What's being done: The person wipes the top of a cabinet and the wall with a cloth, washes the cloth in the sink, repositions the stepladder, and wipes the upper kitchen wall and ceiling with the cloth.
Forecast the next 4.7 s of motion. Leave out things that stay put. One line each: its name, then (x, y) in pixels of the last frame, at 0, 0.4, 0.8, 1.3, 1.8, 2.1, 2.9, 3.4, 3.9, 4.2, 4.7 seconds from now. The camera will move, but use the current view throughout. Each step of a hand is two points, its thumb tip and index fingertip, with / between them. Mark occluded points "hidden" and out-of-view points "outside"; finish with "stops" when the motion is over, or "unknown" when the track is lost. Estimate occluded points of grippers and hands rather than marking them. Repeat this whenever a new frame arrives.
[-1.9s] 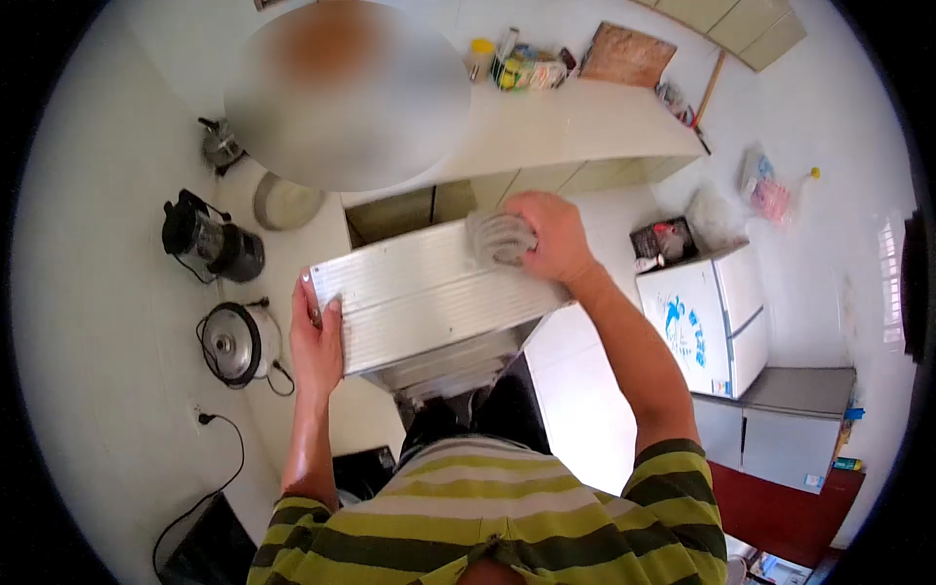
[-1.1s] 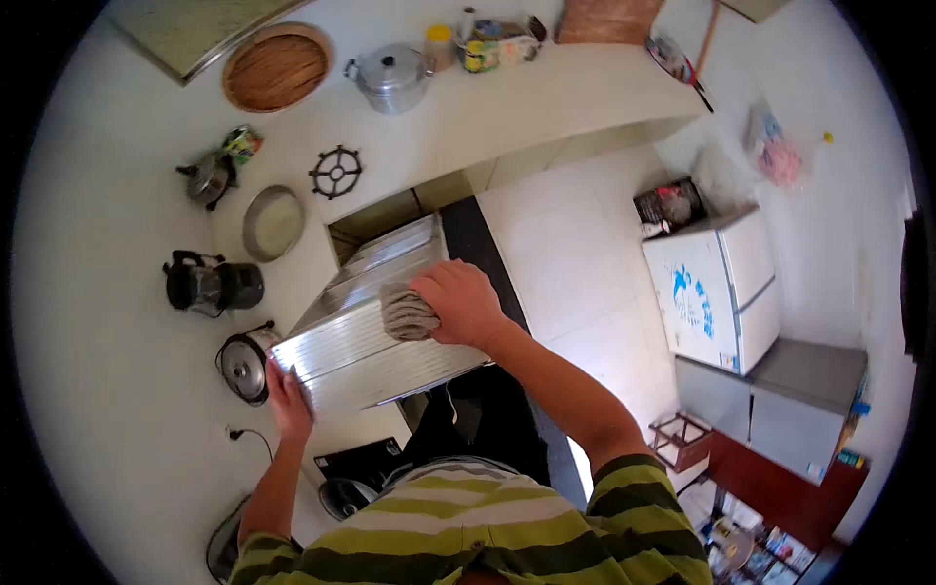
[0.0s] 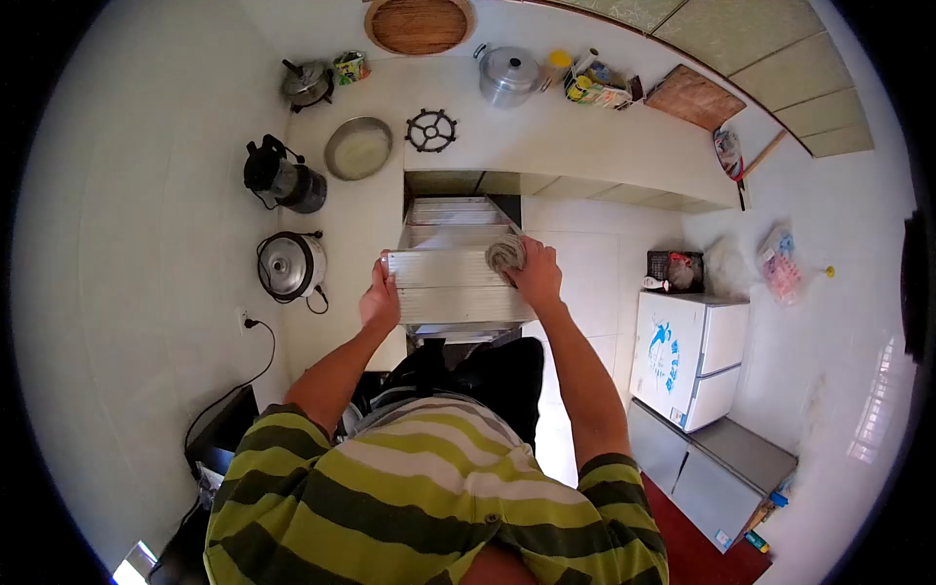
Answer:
grey cleaning cloth: (505, 257) (503, 256) (497, 255) (497, 261) (505, 266) (508, 267) (432, 284) (369, 358) (427, 30) (543, 53) hidden
left hand: (391, 274)/(379, 255) (390, 277)/(380, 262) (391, 276)/(383, 275) (394, 279)/(381, 276) (397, 279)/(382, 274) (404, 278)/(378, 274) (417, 283)/(388, 278) (275, 460)/(276, 453) unknown
right hand: (511, 264)/(526, 238) (506, 273)/(520, 245) (505, 271)/(512, 240) (503, 275)/(508, 241) (508, 279)/(509, 240) (508, 277)/(507, 237) (435, 281)/(441, 264) (361, 350)/(354, 317) (418, 20)/(422, 13) (535, 42)/(529, 23) outside

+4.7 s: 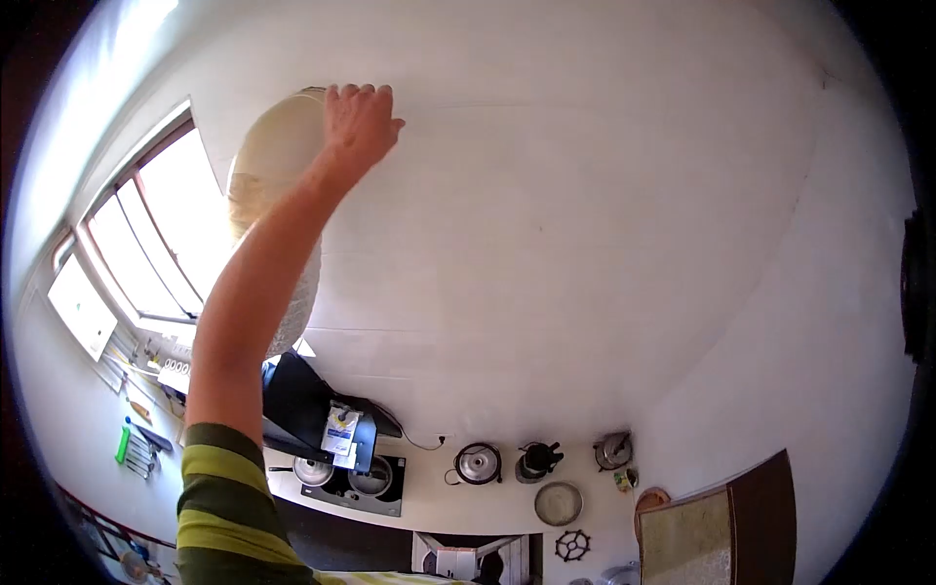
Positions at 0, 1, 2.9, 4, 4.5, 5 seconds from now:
grey cleaning cloth: (615, 547) (727, 141) (710, 184) (542, 265) (558, 255) (554, 240)
left hand: (389, 113)/(374, 91) (358, 111)/(316, 57) (354, 108)/(307, 63) (350, 90)/(315, 61) (351, 94)/(320, 65) (356, 93)/(320, 68)
right hand: (590, 580)/outside (727, 121)/(751, 127) (723, 144)/(745, 141) (533, 281)/(531, 266) (549, 269)/(544, 253) (545, 258)/(542, 237)

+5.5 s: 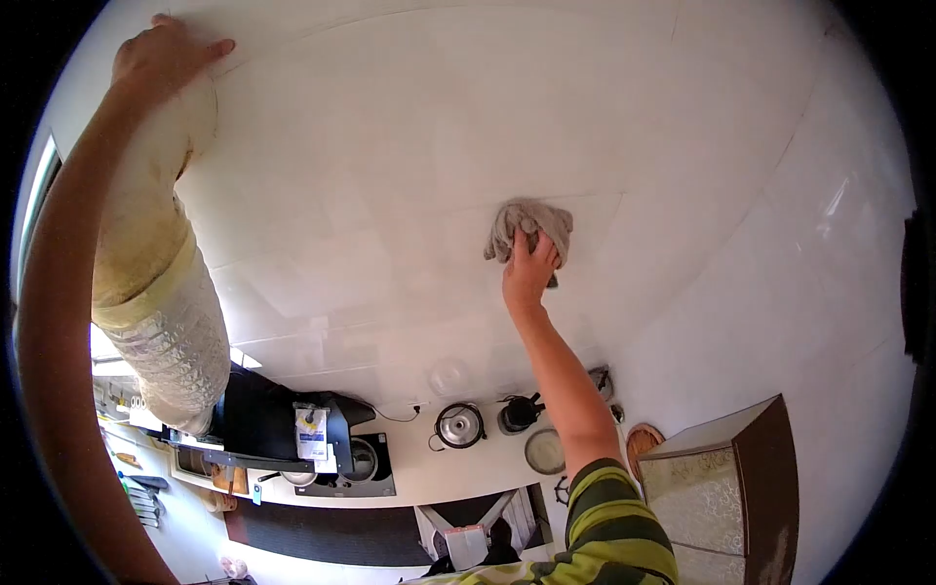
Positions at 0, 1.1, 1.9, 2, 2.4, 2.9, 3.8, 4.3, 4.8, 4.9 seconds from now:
grey cleaning cloth: (529, 233) (461, 189) (640, 147) (635, 145) (645, 149) (643, 72) outside hidden hidden hidden
left hand: (214, 41)/(168, 21) (216, 41)/(160, 17) (215, 37)/(161, 7) (216, 37)/(159, 8) (216, 40)/(159, 9) (220, 41)/(161, 11) (195, 45)/(172, 27) (188, 54)/(165, 31) (102, 73)/(117, 60) (86, 100)/(98, 84)
right hand: (519, 245)/(516, 223) (467, 215)/(479, 185) (622, 154)/(637, 133) (624, 151)/(639, 128) (635, 155)/(644, 130) (630, 83)/(633, 51) (381, 28)/outside unknown

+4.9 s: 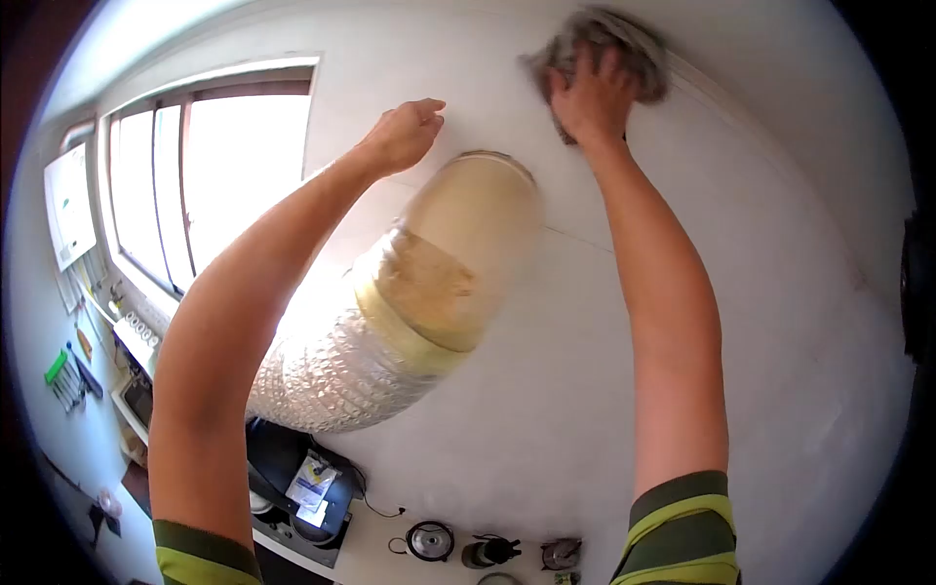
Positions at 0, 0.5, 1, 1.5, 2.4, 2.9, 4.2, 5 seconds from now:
grey cleaning cloth: (603, 61) (536, 73) (517, 74) (322, 26) outside outside (292, 258) (294, 293)
left hand: (446, 112)/(440, 100) (515, 87)/(501, 20) (515, 97)/(544, 57) (330, 21)/(312, 8) outside unknown
right hand: (568, 67)/(602, 38) (521, 38)/(517, 38) (618, 105)/(644, 82) (616, 111)/(638, 83) (616, 116)/(643, 90) (615, 118)/(644, 91) (615, 108)/(633, 80) (617, 107)/(633, 82)

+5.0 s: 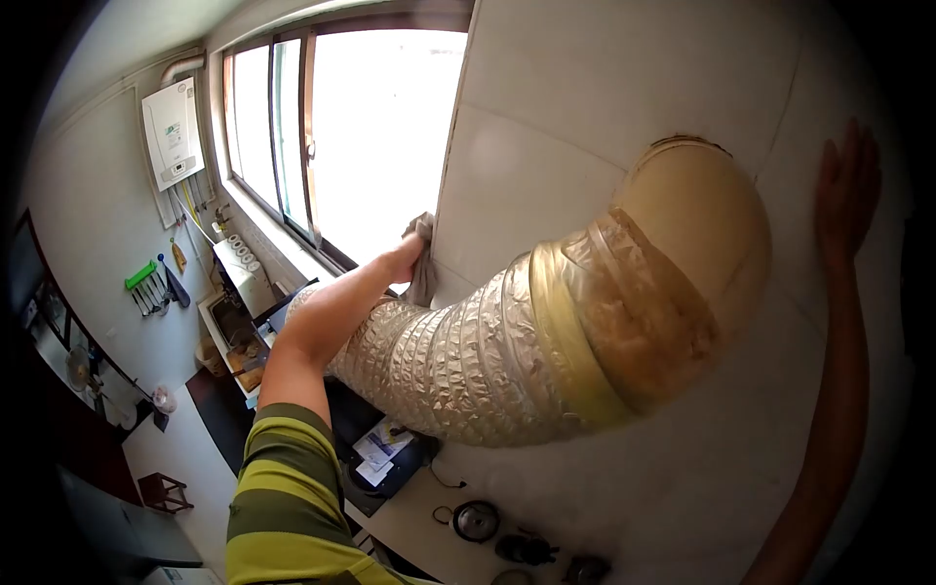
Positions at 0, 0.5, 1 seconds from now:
grey cleaning cloth: (421, 256) (559, 95) (508, 164)
left hand: (434, 206)/(450, 222) (532, 126)/(536, 87) (501, 165)/(527, 141)

